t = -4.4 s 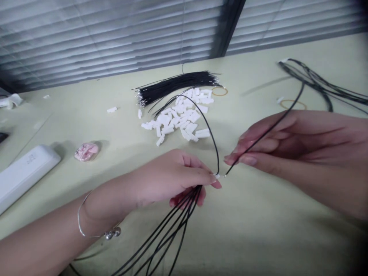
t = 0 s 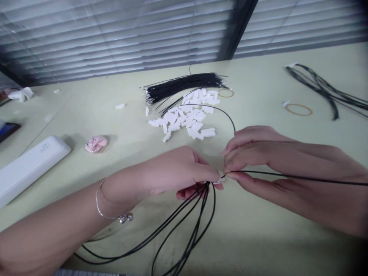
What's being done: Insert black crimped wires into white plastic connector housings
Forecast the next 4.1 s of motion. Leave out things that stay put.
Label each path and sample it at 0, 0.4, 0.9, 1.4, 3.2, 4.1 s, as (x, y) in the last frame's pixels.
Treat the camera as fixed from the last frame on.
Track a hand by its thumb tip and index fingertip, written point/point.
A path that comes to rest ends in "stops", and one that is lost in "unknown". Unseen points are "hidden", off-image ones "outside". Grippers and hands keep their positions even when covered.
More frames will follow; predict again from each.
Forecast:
black crimped wire: (299, 178) (298, 179) (249, 127) (244, 114) (240, 114) (253, 115)
left hand: (224, 183)/(219, 193) (223, 183)/(220, 196) (224, 182)/(223, 194) (221, 184)/(223, 193) (217, 179)/(218, 189) (222, 183)/(217, 189)
right hand: (238, 171)/(230, 177) (236, 172)/(227, 177) (236, 131)/(232, 135) (181, 86)/(183, 88) outside unknown

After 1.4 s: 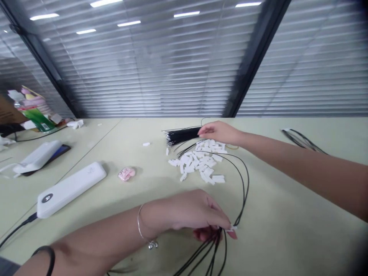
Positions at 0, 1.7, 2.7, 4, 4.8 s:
white connector housing with black wires: (232, 228) (228, 226) (231, 225) (229, 222) (228, 222)
black crimped wire: (247, 172) (245, 171) (254, 175) (257, 179) (248, 169)
black crimped wire: hidden (267, 117) hidden (289, 224) hidden
left hand: (234, 232)/(235, 240) (230, 226)/(231, 236) (234, 230)/(230, 236) (236, 227)/(228, 237) (237, 230)/(227, 236)
right hand: (197, 136)/(199, 137) (277, 75)/(270, 79) unknown

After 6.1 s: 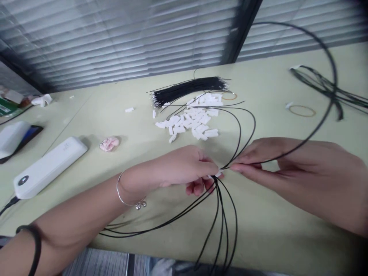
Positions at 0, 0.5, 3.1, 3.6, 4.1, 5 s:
white connector housing with black wires: (219, 173) (219, 173) (219, 175) (219, 175) (220, 175) (222, 181)
black crimped wire: (335, 81) (280, 172) hidden (283, 190) (284, 198) (275, 129)
left hand: (223, 175)/(220, 185) (223, 176)/(219, 186) (222, 179)/(209, 188) (222, 178)/(215, 189) (223, 178)/(211, 187) (226, 185)/(222, 193)
right hand: (232, 162)/(239, 166) (239, 177)/(243, 172) unknown

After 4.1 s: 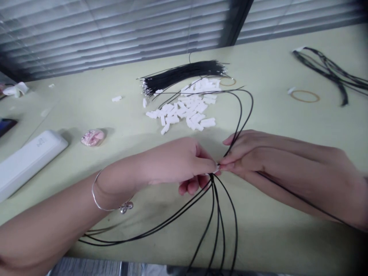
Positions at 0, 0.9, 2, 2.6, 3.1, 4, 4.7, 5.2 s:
white connector housing with black wires: (216, 169) (219, 175) (211, 140) (219, 142) (224, 149) (227, 150) (230, 155) (231, 156)
black crimped wire: (252, 100) (260, 111) hidden hidden hidden hidden hidden hidden
black crimped wire: (293, 195) (284, 112) hidden hidden (154, 151) (160, 167) (167, 182) (167, 193)
black crimped wire: hidden hidden (267, 22) (338, 113) (268, 146) (269, 145) (284, 151) (285, 141)
left hand: (220, 172)/(206, 183) (222, 180)/(218, 189) (218, 138)/(222, 147) (236, 131)/(228, 147) (232, 144)/(226, 157) (245, 146)/(231, 156) (239, 154)/(233, 163) (243, 154)/(234, 162)
right hand: (236, 161)/(230, 175) (187, 72)/(193, 82) (227, 35)/(234, 40) (338, 105)/(269, 126) (259, 144)/(255, 160) (256, 145)/(260, 163) (289, 164)/(277, 156) (273, 143)/(280, 147)

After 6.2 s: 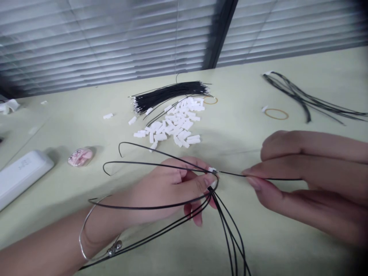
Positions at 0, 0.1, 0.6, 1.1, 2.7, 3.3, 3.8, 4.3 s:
white connector housing with black wires: (212, 176) (212, 175) (210, 176) (212, 178) (215, 188) (222, 199) outside (199, 198)
black crimped wire: (152, 208) (153, 208) (150, 225) (141, 253) hidden hidden hidden hidden
black crimped wire: (270, 179) (272, 179) (267, 190) (258, 189) (261, 168) (286, 164) hidden (201, 144)
left hand: (227, 174)/(214, 183) (230, 176)/(215, 183) (226, 180)/(212, 183) (243, 185)/(215, 190) (235, 199)/(211, 196) (233, 215)/(232, 205) unknown
right hand: (259, 175)/(253, 178) (258, 174)/(253, 179) (252, 184)/(269, 204) (237, 178)/(249, 200) (233, 184)/(239, 202) unknown

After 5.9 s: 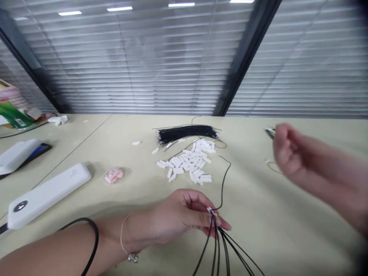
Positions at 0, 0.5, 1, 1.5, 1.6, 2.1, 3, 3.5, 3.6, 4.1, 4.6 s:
white connector housing with black wires: (211, 212) (211, 214) (212, 215) (213, 217) (214, 218) (214, 220) (215, 222) (217, 228) (217, 230) (213, 225) (212, 225)
black crimped wire: (223, 180) (224, 181) (232, 184) (233, 184) (236, 186) (235, 189) (231, 186) (232, 185) (233, 184) (228, 188) (230, 188)
black crimped wire: (277, 132) (279, 156) (281, 192) (283, 194) (273, 201) (275, 223) (279, 225) (272, 255) (274, 252) (282, 236) (268, 230)
left hand: (225, 221)/(210, 213) (224, 224)/(212, 214) (225, 226)/(214, 217) (225, 228)/(216, 219) (226, 230)/(218, 220) (227, 234)/(217, 223) (228, 238)/(218, 226) (232, 240)/(215, 230) (231, 250)/(215, 233) (226, 237)/(210, 226) (218, 238)/(210, 227)

